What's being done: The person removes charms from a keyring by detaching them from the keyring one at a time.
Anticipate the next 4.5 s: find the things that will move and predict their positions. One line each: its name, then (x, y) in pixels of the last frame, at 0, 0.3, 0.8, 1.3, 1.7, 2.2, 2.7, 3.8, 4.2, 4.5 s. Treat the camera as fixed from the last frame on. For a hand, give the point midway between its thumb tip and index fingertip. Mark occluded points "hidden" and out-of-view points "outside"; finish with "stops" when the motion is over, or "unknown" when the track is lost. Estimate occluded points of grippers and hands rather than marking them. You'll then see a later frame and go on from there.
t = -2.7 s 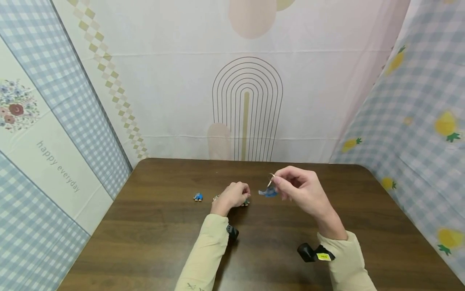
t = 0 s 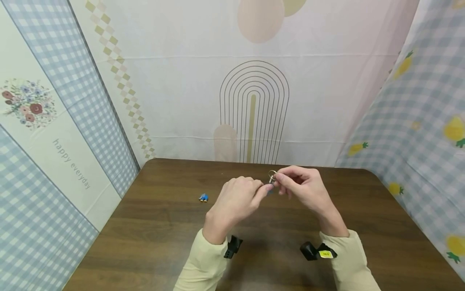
metal keyring with key: (272, 177) (273, 176) (276, 173) (279, 171) (278, 172) (277, 179) (275, 184) (276, 189) stops
translucent blue charm: (271, 190) (272, 189) (273, 185) (279, 182) (267, 186) (266, 189) (263, 195) (260, 194) hidden hidden
left hand: (264, 193) (266, 186) (272, 177) (278, 176) (274, 179) (276, 184) (273, 193) (273, 195) (274, 189) (275, 188)
right hand: (279, 178) (279, 178) (279, 176) (283, 174) (283, 175) (282, 179) (279, 188) (280, 193) stops

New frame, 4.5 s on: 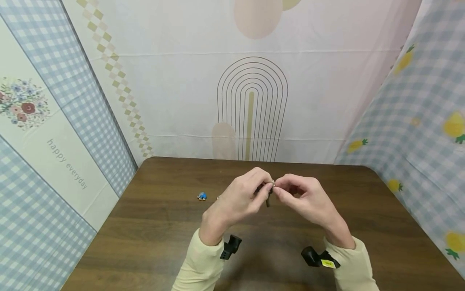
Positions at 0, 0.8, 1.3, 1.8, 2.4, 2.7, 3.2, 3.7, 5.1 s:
metal keyring with key: (272, 189) (278, 188) (277, 185) (278, 186) (279, 185) stops
right hand: (276, 193) (281, 191) (281, 190) (282, 189) (283, 190) (283, 192) stops

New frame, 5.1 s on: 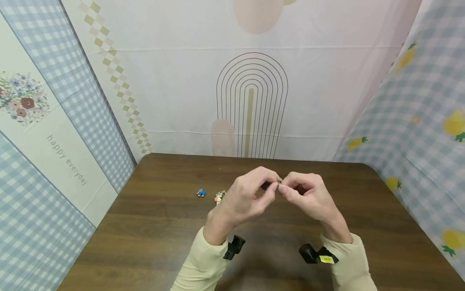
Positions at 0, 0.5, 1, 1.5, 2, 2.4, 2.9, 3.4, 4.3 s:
metal keyring with key: (279, 184) (280, 181) (281, 180) (281, 181) (288, 182) (289, 179) (286, 183) (288, 179) (293, 193)
translucent blue charm: hidden hidden hidden hidden hidden (269, 186) (267, 189) (259, 189) (235, 198)
left hand: (278, 186) (279, 181) (278, 181) (275, 182) (273, 182) (270, 179) (268, 182) (260, 182) (239, 192)
right hand: (283, 191) (284, 188) (285, 188) (285, 188) (292, 187) (294, 184) (292, 185) (294, 182) (296, 187)

